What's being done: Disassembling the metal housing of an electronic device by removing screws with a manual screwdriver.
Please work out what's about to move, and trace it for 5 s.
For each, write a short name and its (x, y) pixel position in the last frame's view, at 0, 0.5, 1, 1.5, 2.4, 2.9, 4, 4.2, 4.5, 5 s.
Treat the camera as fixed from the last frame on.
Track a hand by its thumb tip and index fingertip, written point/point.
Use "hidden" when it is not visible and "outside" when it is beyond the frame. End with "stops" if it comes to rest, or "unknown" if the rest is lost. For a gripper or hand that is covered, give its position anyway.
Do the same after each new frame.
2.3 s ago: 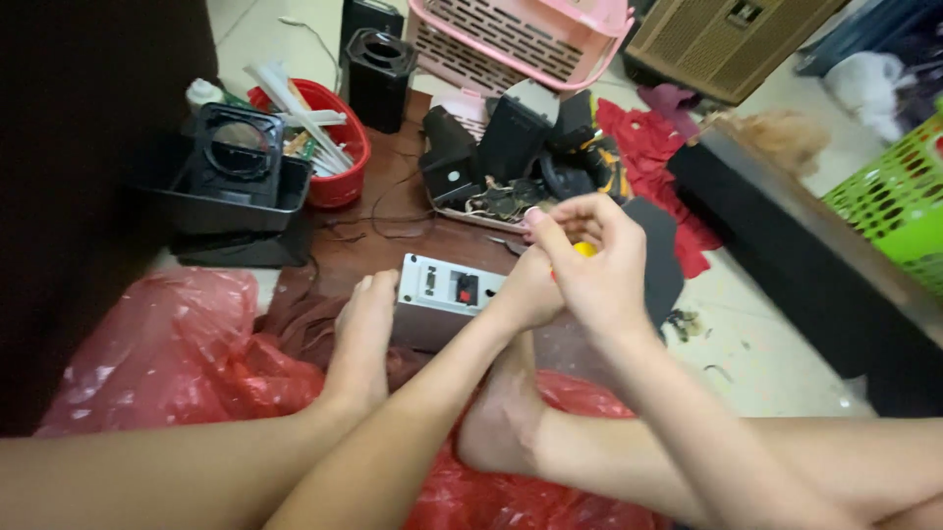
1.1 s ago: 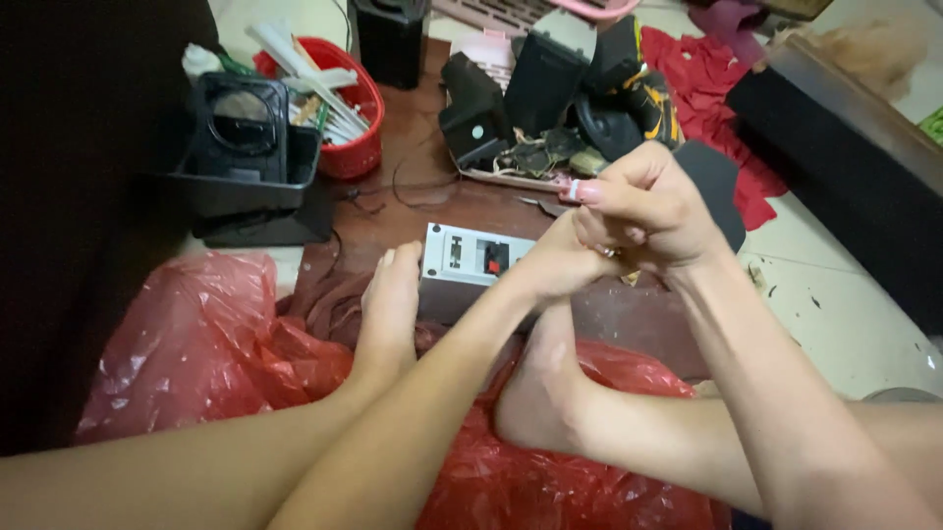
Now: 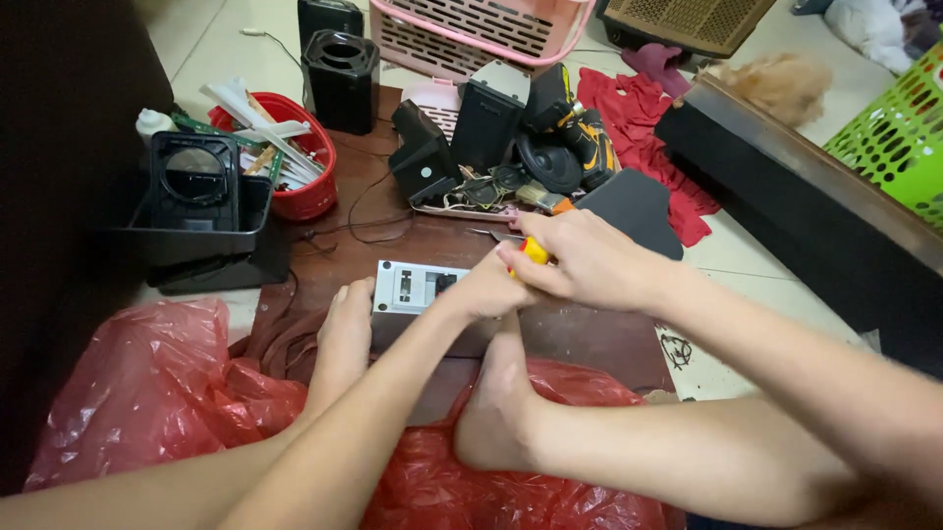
yellow and red screwdriver: (529, 255) (543, 258) (538, 247) (547, 266) (544, 263) (537, 251) (548, 260) (552, 263) (544, 259) (531, 253)
left hand: (564, 292)/(558, 255) (562, 269)/(554, 274) (555, 266)/(547, 268) (573, 304)/(562, 281) (562, 319)/(568, 274) (552, 275)/(544, 273) (592, 304)/(592, 287) (578, 273)/(570, 265) (557, 251)/(545, 246) (548, 245)/(538, 246)
right hand: (505, 255)/(536, 254) (516, 247)/(580, 255) (515, 241)/(570, 256) (525, 276)/(555, 263) (506, 248)/(551, 253) (521, 237)/(567, 248) (510, 254)/(550, 261) (521, 240)/(565, 252) (516, 227)/(571, 253) (501, 228)/(540, 249)

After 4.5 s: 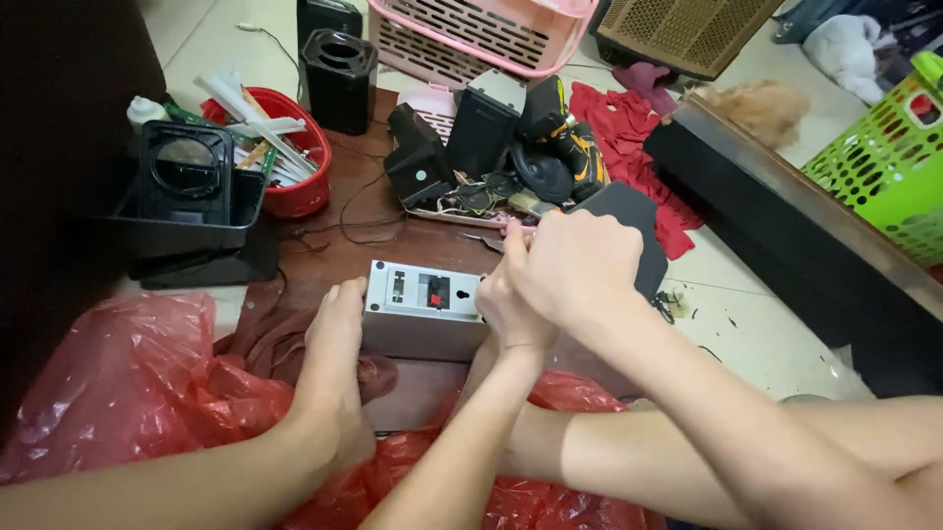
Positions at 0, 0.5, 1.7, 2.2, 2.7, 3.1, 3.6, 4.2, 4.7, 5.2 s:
silver speaker housing: (424, 308) (424, 308) (424, 308) (424, 308) (424, 308) (424, 308) (443, 307) (494, 287) (465, 269) (459, 237)
yellow and red screwdriver: (540, 266) (527, 260) (534, 269) (527, 272) (517, 296) (530, 276) (626, 268) (536, 313) (500, 305) (500, 298)
left hand: (551, 259)/(540, 253) (543, 253)/(533, 252) (546, 280)/(537, 290) (536, 312)/(526, 291) (533, 321)/(530, 288) (534, 351)/(521, 283) (455, 352)/(451, 281) (456, 246)/(460, 256) (440, 224)/(435, 247) (416, 194)/(425, 220)
right hand: (513, 232)/(565, 262) (499, 232)/(537, 257) (512, 274)/(573, 261) (532, 303)/(519, 279) (542, 319)/(525, 314) (527, 288)/(554, 266) (691, 259)/(687, 284) (561, 312)/(560, 330) (508, 339)/(530, 339) (510, 301)/(511, 305)

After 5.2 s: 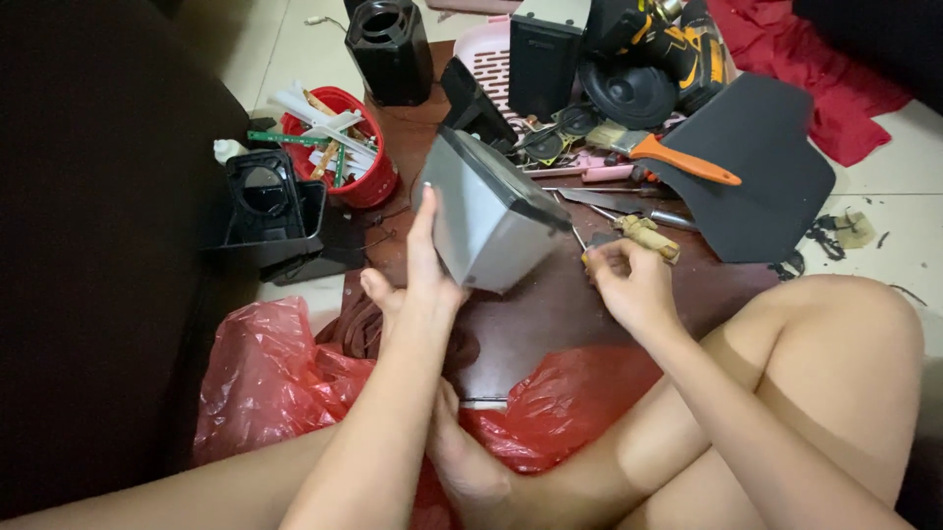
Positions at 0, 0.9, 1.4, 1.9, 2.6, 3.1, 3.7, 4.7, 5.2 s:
silver speaker housing: (491, 211) (443, 205) (441, 208) (443, 207) (438, 205) (450, 214) (524, 241) (594, 265) (574, 262)
left hand: (430, 178)/(459, 196) (373, 182)/(413, 196) (373, 181)/(410, 197) (376, 183)/(414, 198) (372, 174)/(413, 190) (399, 189)/(430, 224) (512, 216)/(498, 236) (579, 279)/(544, 258) (570, 274)/(536, 248)
right hand: (587, 258)/(592, 262) (469, 330)/(470, 317) (456, 341)/(466, 336) (452, 344)/(467, 339) (532, 278)/(538, 291) (366, 68)/(387, 52) (547, 253)/(556, 269) (636, 292)/(621, 262) (616, 281)/(604, 252)

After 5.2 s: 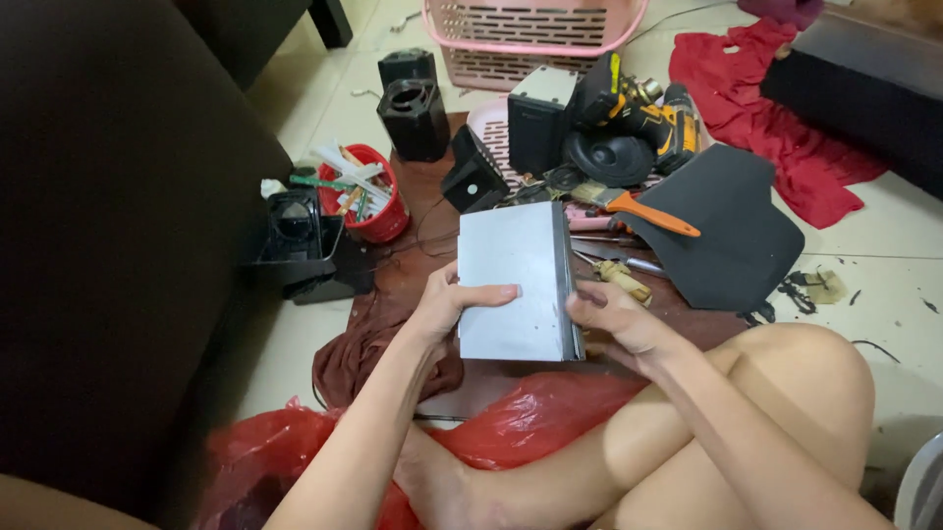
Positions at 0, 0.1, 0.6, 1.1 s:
silver speaker housing: (517, 281) (511, 288) (493, 306) (472, 278)
left hand: (514, 292)/(496, 272) (511, 303)/(493, 271) (479, 352)/(486, 244) (456, 315)/(468, 232)
right hand: (551, 300)/(561, 283) (552, 279)/(559, 274) (483, 338)/(501, 250) (473, 317)/(483, 230)

